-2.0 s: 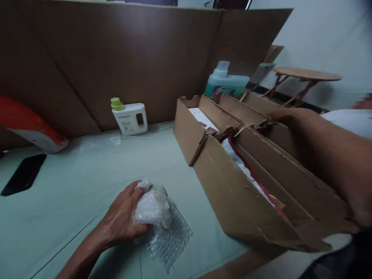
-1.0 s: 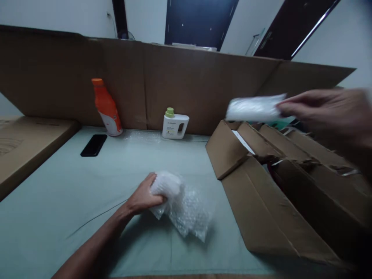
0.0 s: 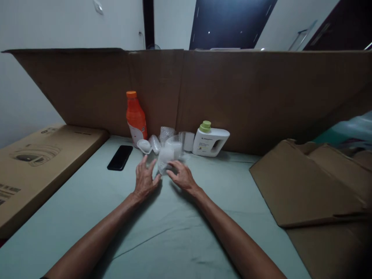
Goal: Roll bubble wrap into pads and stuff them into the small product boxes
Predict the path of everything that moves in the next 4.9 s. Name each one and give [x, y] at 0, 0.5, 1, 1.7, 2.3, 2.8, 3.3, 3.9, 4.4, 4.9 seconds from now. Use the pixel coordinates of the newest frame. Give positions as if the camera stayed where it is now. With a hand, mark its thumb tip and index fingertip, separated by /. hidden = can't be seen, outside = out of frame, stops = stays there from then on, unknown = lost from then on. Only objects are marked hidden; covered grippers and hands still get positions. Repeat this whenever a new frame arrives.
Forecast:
small cardboard box with red and white pouch: [331, 252] [331, 252] [331, 252] [331, 252] [331, 252] [331, 252] hidden [165, 254] [167, 190] [169, 191]
left hand: [158, 173]/[155, 159] [156, 159]/[155, 147] [157, 163]/[157, 156] [154, 175]/[154, 163] [158, 187]/[156, 174] [152, 268]/[161, 243] outside/[135, 251] outside/[119, 262] [140, 214]/[138, 204] [139, 214]/[137, 207]
right hand: [167, 170]/[165, 163] [163, 172]/[160, 160] [163, 172]/[157, 164] [170, 165]/[170, 151] [170, 170]/[166, 159] outside unknown

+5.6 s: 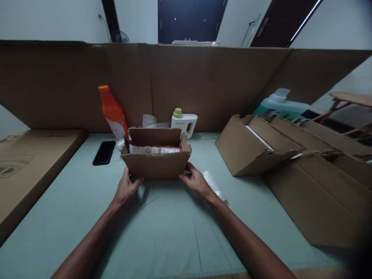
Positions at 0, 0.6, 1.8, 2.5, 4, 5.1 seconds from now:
bubble wrap strip: [214, 186] [193, 189] [162, 218] [166, 222] [169, 266] [158, 226]
left hand: [142, 177]/[136, 165] [152, 225]/[152, 208] [99, 247]/[112, 233] [141, 178]/[136, 161] [150, 195]/[157, 184] [147, 252]/[141, 223]
right hand: [182, 176]/[179, 163] [199, 188]/[190, 180] [198, 216]/[203, 219] [175, 170]/[178, 165] unknown

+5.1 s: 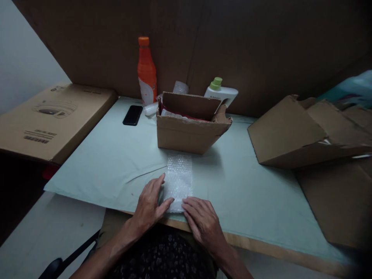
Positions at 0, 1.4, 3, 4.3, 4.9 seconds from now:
bubble wrap strip: [179, 183] [180, 195] [182, 189] [190, 131] [185, 130]
left hand: [168, 198]/[167, 176] [169, 190]/[170, 176] [178, 192]/[182, 186] [175, 129]/[177, 128] [174, 129]/[175, 128]
right hand: [188, 211]/[179, 207] [184, 193]/[186, 191] [187, 189]/[184, 184] [204, 132]/[202, 135] [195, 130]/[195, 135]

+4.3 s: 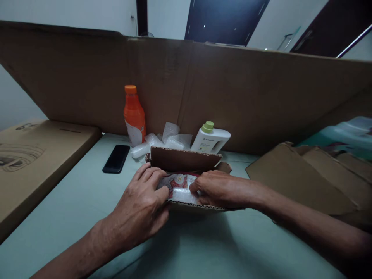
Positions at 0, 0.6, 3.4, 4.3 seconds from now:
small cardboard box with red and white pouch: [186, 184] [186, 184] [166, 237] [197, 241]
bubble wrap strip: [183, 195] [176, 193] [161, 247] [161, 247]
left hand: [164, 202]/[166, 200] [162, 201]/[164, 199] [120, 275]/[117, 275] outside/[135, 268]
right hand: [201, 196]/[200, 203] [190, 194]/[191, 201] [201, 278]/[194, 250] [212, 272]/[206, 242]

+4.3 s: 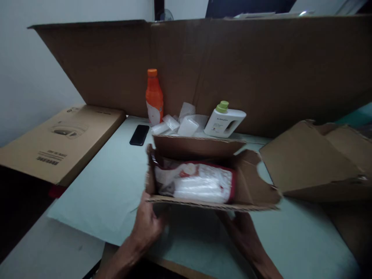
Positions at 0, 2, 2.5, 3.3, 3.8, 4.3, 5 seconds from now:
small cardboard box with red and white pouch: [203, 178] [90, 103] [84, 102] stops
small cardboard box with white carton: [314, 161] [314, 161] [314, 161] [323, 165] [234, 197] [224, 179] [224, 170]
left hand: [163, 203]/[159, 198] [96, 122]/[74, 113] [118, 143]/[104, 131] [143, 204]/[142, 190] [166, 215]/[155, 186] [185, 196]/[183, 172] [168, 144]/[168, 144]
right hand: [214, 207]/[212, 194] [134, 170]/[128, 165] [131, 172]/[126, 169] [320, 154]/[345, 167] [344, 244]/[335, 225] [240, 210]/[238, 201] [233, 201]/[236, 193]

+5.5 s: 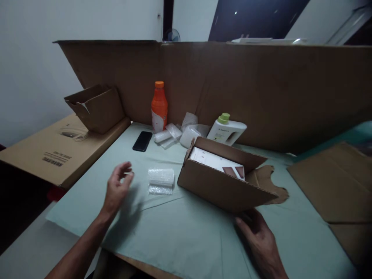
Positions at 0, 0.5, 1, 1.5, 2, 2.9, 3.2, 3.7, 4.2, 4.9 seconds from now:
small cardboard box with white carton: [224, 177] [223, 177] [212, 166] [212, 166] [212, 166] [198, 158] [194, 157] stops
bubble wrap strip: [161, 181] [161, 181] [160, 177] [179, 218] [194, 222] [193, 217] [199, 224] [196, 221] [193, 274] [188, 235]
left hand: [135, 172]/[132, 163] [186, 201]/[181, 173] [151, 172]/[153, 170] [145, 205]/[147, 194] [151, 221]/[159, 215] [175, 174]/[170, 153] [157, 209]/[163, 198] [151, 209]/[149, 200] [172, 198]/[179, 185] [171, 253]/[173, 221]
right hand: [237, 214]/[241, 204] [229, 203]/[232, 195] [217, 222]/[215, 207] [194, 220]/[191, 207] [220, 230]/[222, 237] [215, 185]/[218, 177] [196, 218]/[192, 204] [247, 235]/[248, 227] outside outside/[207, 275]

